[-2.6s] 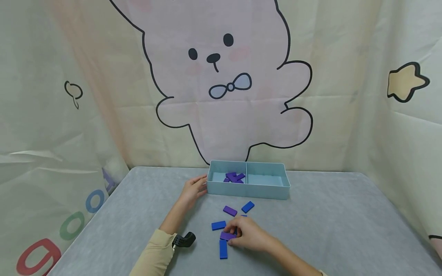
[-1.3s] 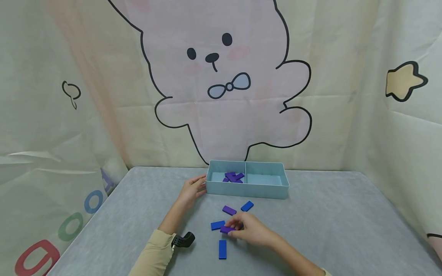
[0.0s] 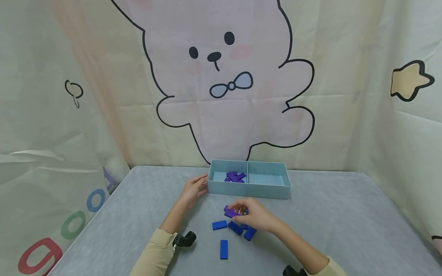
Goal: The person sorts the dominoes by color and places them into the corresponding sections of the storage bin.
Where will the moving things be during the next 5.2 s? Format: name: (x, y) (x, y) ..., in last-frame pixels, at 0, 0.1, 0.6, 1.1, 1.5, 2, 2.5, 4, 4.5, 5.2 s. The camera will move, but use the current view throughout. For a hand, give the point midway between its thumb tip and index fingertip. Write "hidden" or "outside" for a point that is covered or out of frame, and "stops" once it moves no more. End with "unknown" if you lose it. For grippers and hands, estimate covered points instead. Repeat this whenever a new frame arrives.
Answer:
purple domino: (232, 214) (233, 212) (232, 204) (231, 196) (230, 190) (230, 181) (231, 174) (235, 155) (238, 153) (234, 173)
right hand: (232, 217) (232, 216) (233, 207) (233, 199) (232, 193) (233, 183) (233, 176) (238, 158) (242, 154) (242, 155)

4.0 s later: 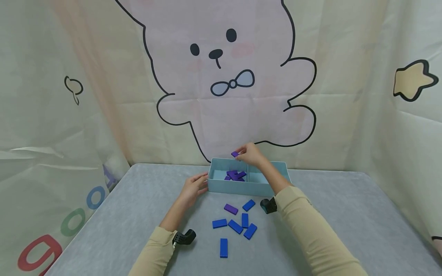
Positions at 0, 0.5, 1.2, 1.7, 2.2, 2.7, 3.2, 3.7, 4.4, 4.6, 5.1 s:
purple domino: (235, 154) (239, 151) (235, 172) stops
right hand: (238, 156) (243, 153) (243, 154) (243, 160) (241, 163) (237, 169) (234, 178) (234, 187) (231, 199) (230, 202) (231, 209)

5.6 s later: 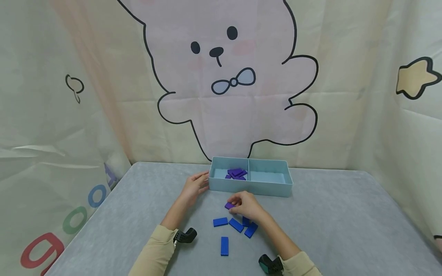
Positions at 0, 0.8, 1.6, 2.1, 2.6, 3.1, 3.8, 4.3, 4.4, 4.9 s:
purple domino: (230, 206) (229, 205) (230, 199) (230, 192) (230, 183) (229, 173) (227, 163) (226, 157) stops
right hand: (231, 209) (230, 208) (231, 201) (232, 194) (232, 186) (231, 175) (229, 165) (228, 159) (227, 157) (226, 155)

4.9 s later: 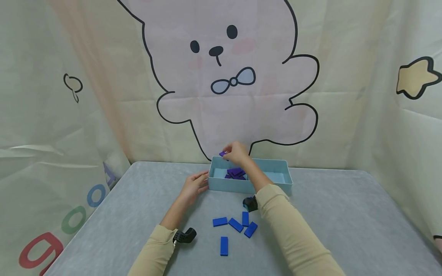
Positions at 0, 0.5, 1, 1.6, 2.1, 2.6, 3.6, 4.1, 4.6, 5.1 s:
purple domino: (224, 154) (218, 172) stops
right hand: (225, 155) (224, 153) (225, 156) (231, 161) (236, 167) (244, 176) (248, 192) (249, 196) (248, 200) (250, 204)

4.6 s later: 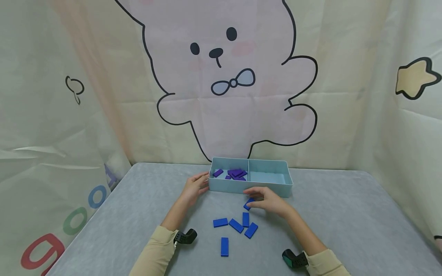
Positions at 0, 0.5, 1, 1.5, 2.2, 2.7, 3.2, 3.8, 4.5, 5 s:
blue domino: (249, 204) (250, 205) (251, 205) (252, 205) (251, 204) (253, 201) (254, 197) (257, 190) (259, 183) (262, 175)
right hand: (248, 200) (250, 204) (252, 208) (252, 208) (253, 207) (254, 205) (256, 200) (259, 193) (261, 185) (264, 177)

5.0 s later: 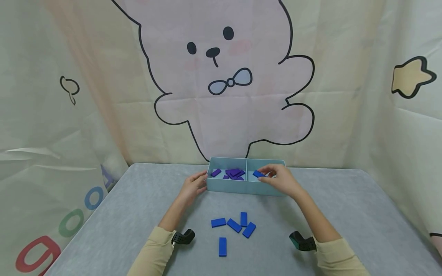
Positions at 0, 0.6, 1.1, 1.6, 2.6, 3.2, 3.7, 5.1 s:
blue domino: (260, 175) (263, 168) (263, 163) (263, 158) (267, 153) (264, 176) stops
right hand: (262, 177) (265, 170) (267, 166) (267, 160) (271, 156) (273, 155) (273, 155) (263, 174)

